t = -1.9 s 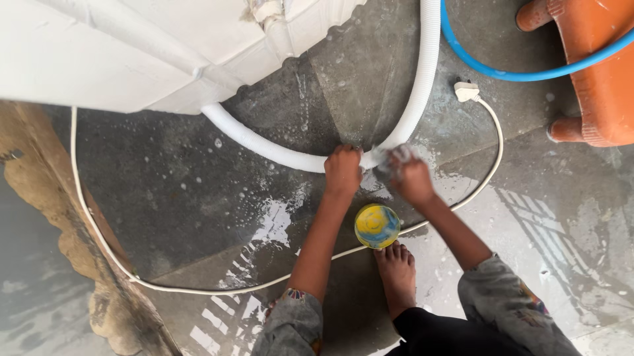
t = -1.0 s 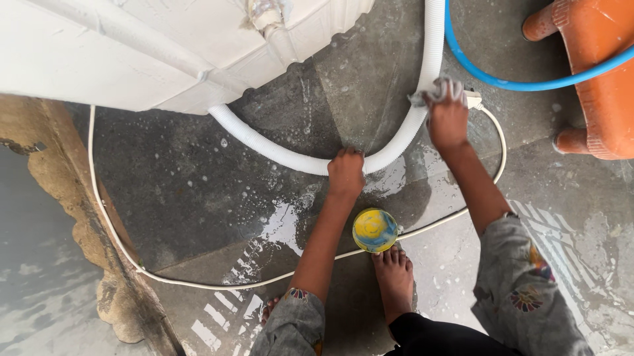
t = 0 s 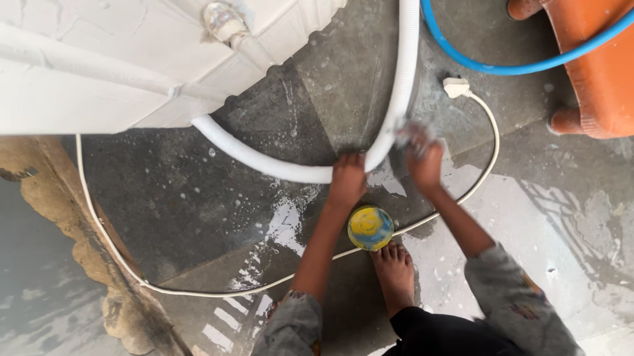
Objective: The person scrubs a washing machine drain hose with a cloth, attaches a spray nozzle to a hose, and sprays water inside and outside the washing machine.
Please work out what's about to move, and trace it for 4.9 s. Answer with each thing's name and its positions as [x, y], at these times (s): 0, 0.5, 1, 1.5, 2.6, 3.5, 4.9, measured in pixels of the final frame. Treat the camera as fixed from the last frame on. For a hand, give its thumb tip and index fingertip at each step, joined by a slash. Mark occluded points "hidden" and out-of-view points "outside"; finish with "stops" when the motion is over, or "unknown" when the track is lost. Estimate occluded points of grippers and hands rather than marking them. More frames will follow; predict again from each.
white corrugated drain hose: [374, 156] [337, 202] [342, 202] [345, 203] [338, 211] [315, 222] [252, 240]
soapy scrubbing cloth: [406, 133] [378, 133] [379, 162] [404, 117] [377, 149] [327, 182] [342, 158]
left hand: [366, 180]/[362, 158] [323, 223]/[322, 202] [320, 226]/[322, 204] [322, 229]/[324, 206] [318, 232]/[319, 209] [296, 238]/[301, 218] [240, 258]/[238, 238]
right hand: [414, 148]/[400, 135] [387, 151]/[374, 138] [383, 173]/[372, 167] [407, 122]/[409, 105] [368, 166]/[363, 157] [326, 200]/[318, 190] [341, 174]/[330, 165]

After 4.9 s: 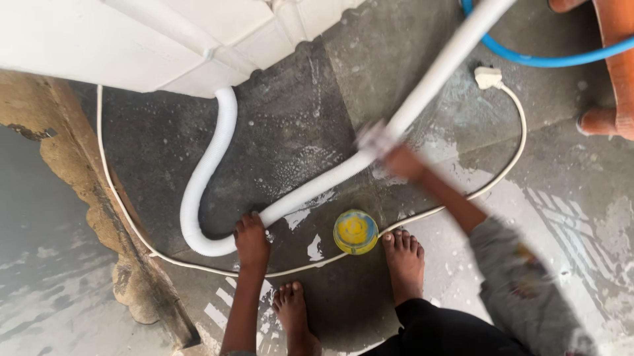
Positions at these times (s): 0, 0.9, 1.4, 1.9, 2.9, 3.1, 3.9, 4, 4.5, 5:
white corrugated drain hose: [269, 215] [261, 211] [257, 207] [261, 195] [281, 207] stops
soapy scrubbing cloth: [371, 137] [399, 109] [468, 76] [478, 100] [322, 186] [321, 171] [379, 159] stops
round yellow soap tub: [355, 232] [355, 232] [355, 232] [355, 232] [332, 192] [332, 177] [387, 170] stops
blue garden hose: [540, 61] [540, 61] [540, 61] [540, 61] [540, 61] [540, 61] [540, 61] [540, 61] [540, 61] [621, 57]
left hand: [260, 233]/[257, 212] [247, 229]/[244, 210] [246, 223]/[239, 206] [251, 214]/[243, 190] [309, 200]/[303, 183] [307, 182]/[302, 167] outside outside outside outside
right hand: [368, 154]/[358, 144] [380, 130]/[380, 122] [447, 93]/[450, 77] [501, 94]/[484, 92] [471, 126]/[478, 111] [598, 12]/outside [552, 32]/[569, 7] [567, 25]/[585, 0] [571, 36]/[602, 10] [628, 101]/outside

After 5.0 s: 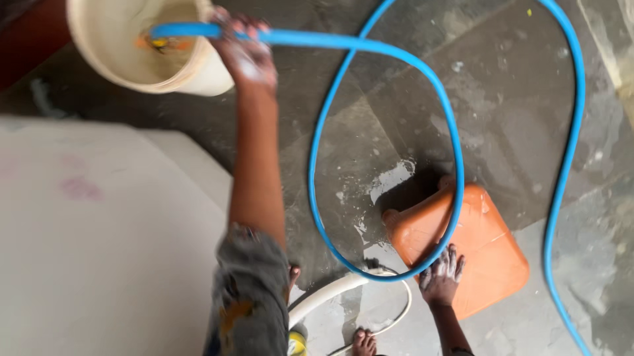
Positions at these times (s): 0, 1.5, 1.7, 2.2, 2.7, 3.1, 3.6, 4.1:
blue garden hose: [381, 278] [374, 311] [381, 307] [490, 350] [530, 328] [491, 309] [408, 222] [531, 195]
orange spray nozzle: [163, 43] [543, 330] [515, 333] [433, 236] [364, 171] [331, 81] [290, 163] [277, 113]
left hand: [223, 20]/[225, 19] outside outside outside outside/[425, 346] [298, 327]/[290, 309] [123, 238]/[94, 256] [204, 251]/[175, 254]
right hand: [424, 265]/[437, 247] outside outside outside outside outside [233, 293]/[226, 277] [201, 243]/[204, 233]

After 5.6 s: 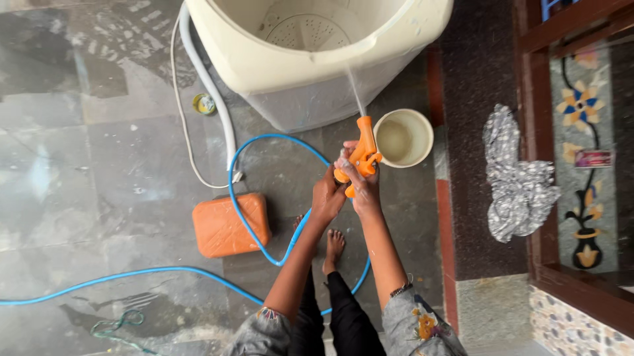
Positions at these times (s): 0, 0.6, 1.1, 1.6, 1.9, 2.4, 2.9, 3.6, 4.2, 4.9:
blue garden hose: [277, 263] [310, 243] [315, 221] [322, 211] [337, 194] [361, 177] [368, 163] [395, 144] [357, 158] [361, 158]
orange spray nozzle: [364, 151] [434, 130] [463, 96] [479, 66] [497, 43] [508, 14] [510, 2] outside outside outside
left hand: [350, 182]/[341, 169] [405, 165]/[398, 153] [425, 140]/[421, 126] [443, 112]/[442, 96] [453, 95]/[450, 81] [465, 73]/[459, 62] [469, 62]/[462, 49] outside outside outside
right hand: [343, 161]/[351, 143] [416, 133]/[421, 124] [441, 99]/[449, 90] [455, 67]/[466, 58] [471, 46]/[481, 37] [485, 23]/[495, 9] [487, 8]/outside outside outside [420, 6]/outside

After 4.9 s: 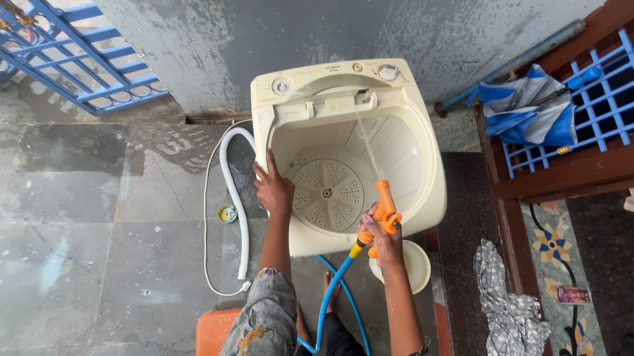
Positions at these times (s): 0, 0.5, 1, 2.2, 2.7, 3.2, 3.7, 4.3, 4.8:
blue garden hose: [316, 349] [320, 343] [286, 351] [261, 331] [265, 340] [264, 341] [268, 340] [273, 338] [276, 340]
orange spray nozzle: [384, 211] [335, 220] [301, 245] [280, 208] [277, 196] [281, 187] [284, 190] [305, 185] [327, 184]
left hand: [280, 183]/[266, 149] [275, 187]/[251, 171] [265, 165]/[245, 155] [252, 158]/[240, 141] [259, 192]/[248, 152] [259, 192]/[247, 153] [256, 189]/[245, 151] stops
right hand: [364, 222]/[370, 213] [323, 235]/[325, 227] [290, 262]/[291, 255] [266, 224]/[271, 220] [265, 210]/[268, 207] [269, 199]/[272, 195] [273, 202]/[277, 199] [294, 198]/[296, 194] [313, 195]/[317, 191]

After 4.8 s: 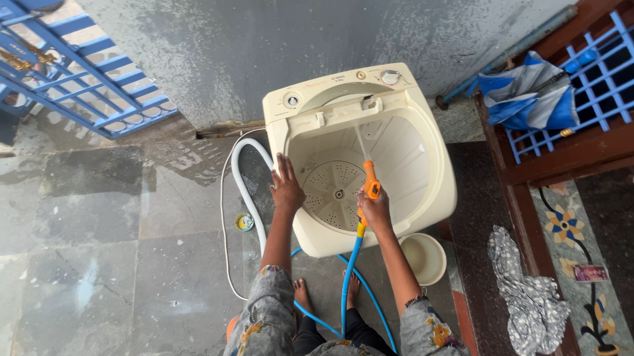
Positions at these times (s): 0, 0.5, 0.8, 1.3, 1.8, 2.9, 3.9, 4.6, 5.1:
blue garden hose: [342, 335] [344, 328] [345, 326] [346, 326] [335, 332] [349, 324] [315, 331] [326, 352] [330, 345]
orange spray nozzle: [371, 182] [386, 170] [369, 165] [327, 175] [403, 159] [404, 166] [298, 237] [362, 186] [346, 181]
cream top-loading washing machine: [359, 160] [359, 160] [359, 160] [359, 160] [359, 160] [354, 151] [330, 175] [329, 158] [338, 156]
left hand: [295, 191]/[284, 155] [295, 191]/[283, 156] [295, 191]/[282, 156] [294, 191]/[282, 155] [292, 191]/[281, 156] [293, 187]/[272, 167] [260, 177]/[242, 159] [273, 200]/[238, 184] [277, 200]/[242, 182]
right hand: [358, 193]/[362, 190] [373, 183]/[376, 179] [357, 178]/[361, 174] [321, 190]/[324, 186] [389, 170]/[392, 165] [390, 176]/[393, 172] [291, 248]/[293, 244] [348, 193]/[351, 195] [339, 189]/[346, 189]

